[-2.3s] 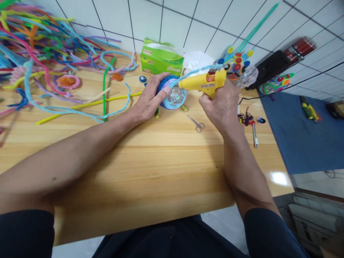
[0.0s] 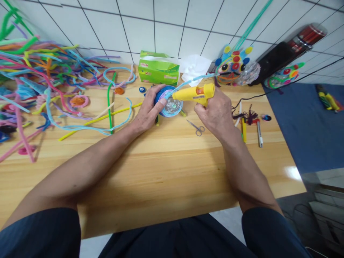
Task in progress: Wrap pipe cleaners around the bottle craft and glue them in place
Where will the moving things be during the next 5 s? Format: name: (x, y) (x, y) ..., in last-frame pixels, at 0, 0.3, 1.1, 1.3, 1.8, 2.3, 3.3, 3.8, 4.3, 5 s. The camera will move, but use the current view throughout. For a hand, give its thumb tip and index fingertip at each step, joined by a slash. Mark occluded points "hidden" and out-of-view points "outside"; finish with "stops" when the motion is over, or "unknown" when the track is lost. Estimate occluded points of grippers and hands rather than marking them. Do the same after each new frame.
yellow hot glue gun: (198, 92) (199, 92) (198, 92) (199, 91) (199, 91) (199, 92) (219, 82) (227, 88) (220, 95) (220, 95)
light blue pipe cleaner: (184, 85) (184, 85) (184, 85) (184, 85) (184, 85) (184, 85) (184, 85) (184, 85) (184, 85) (180, 95)
right hand: (198, 105)/(194, 96) (199, 103)/(194, 96) (194, 98)/(192, 96) (196, 98)/(195, 93) (195, 98)/(193, 94) (194, 99)/(193, 95) (202, 96)/(204, 92) (220, 95)/(223, 95) (221, 95)/(231, 76) (182, 96)/(175, 97)

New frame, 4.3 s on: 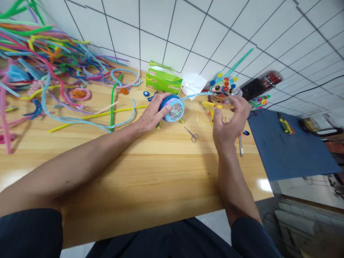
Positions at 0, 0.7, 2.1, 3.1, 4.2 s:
light blue pipe cleaner: (190, 96) (181, 104) (178, 104) (174, 103) (174, 102)
right hand: (216, 109)/(225, 96) (184, 106)/(177, 105) (184, 108)/(174, 105) (180, 108)/(170, 106) (167, 115)/(171, 103)

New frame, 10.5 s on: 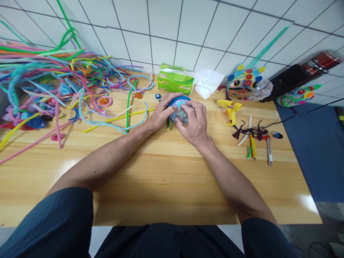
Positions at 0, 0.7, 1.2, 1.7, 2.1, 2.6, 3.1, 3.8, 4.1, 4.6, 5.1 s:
right hand: (178, 117)/(178, 105) (179, 117)/(185, 104) (180, 117)/(182, 105) (181, 117)/(184, 102) (182, 116)/(182, 102) (183, 117)/(182, 103) (192, 110)/(186, 104) (192, 110)/(182, 104) (191, 111)/(181, 104) (190, 112)/(181, 103) (191, 109)/(185, 103)

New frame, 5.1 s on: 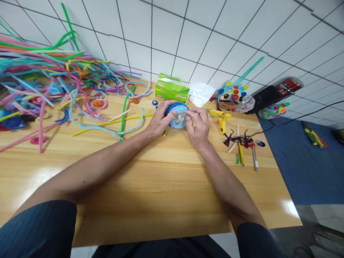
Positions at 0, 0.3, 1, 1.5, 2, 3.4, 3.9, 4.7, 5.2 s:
yellow hot glue gun: (221, 118) (221, 118) (221, 118) (221, 118) (221, 118) (221, 118) (223, 116) (204, 117) (200, 119)
right hand: (187, 117)/(181, 111) (188, 116)/(180, 113) (187, 115)/(180, 112) (185, 115)/(182, 115) (170, 126)/(180, 104) (227, 115)/(230, 114) (217, 119)/(220, 120) (201, 124)/(204, 123) (197, 126)/(196, 123)

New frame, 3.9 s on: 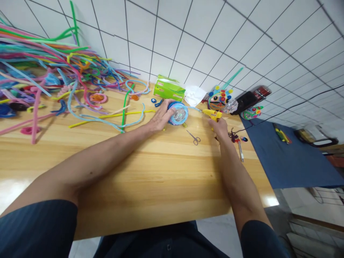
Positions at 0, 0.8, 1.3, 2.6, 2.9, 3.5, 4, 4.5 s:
yellow hot glue gun: (214, 115) (200, 113) (197, 114) (198, 114) stops
right hand: (209, 118)/(212, 119) (198, 119)/(199, 119) (194, 121)/(193, 118) (194, 120)/(194, 119) stops

